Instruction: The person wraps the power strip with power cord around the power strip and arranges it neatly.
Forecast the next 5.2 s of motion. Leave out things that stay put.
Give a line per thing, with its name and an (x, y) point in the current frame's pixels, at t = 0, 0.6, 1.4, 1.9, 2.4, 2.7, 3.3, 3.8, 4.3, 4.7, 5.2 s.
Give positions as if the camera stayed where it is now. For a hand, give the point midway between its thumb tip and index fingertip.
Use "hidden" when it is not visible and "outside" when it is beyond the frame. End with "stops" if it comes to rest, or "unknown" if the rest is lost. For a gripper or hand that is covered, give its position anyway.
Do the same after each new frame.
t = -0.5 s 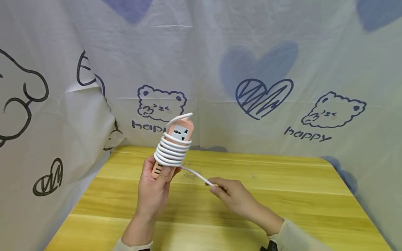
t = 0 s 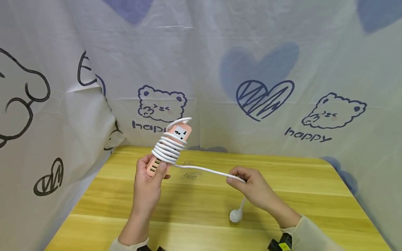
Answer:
pink power strip with white cord: (169, 149) (200, 175) (217, 184) (193, 161) (209, 197) (207, 205) (208, 203) (210, 190) (214, 196) (217, 196) (219, 196)
left hand: (162, 157) (189, 175) (201, 180) (180, 166) (197, 188) (198, 194) (193, 173) (204, 189) (208, 195) stops
right hand: (222, 180) (208, 188) unknown

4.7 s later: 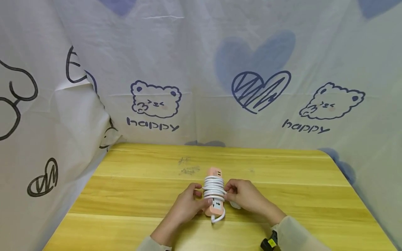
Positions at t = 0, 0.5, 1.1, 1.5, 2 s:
left hand: (206, 190) (208, 190) (204, 199) (201, 197) unknown

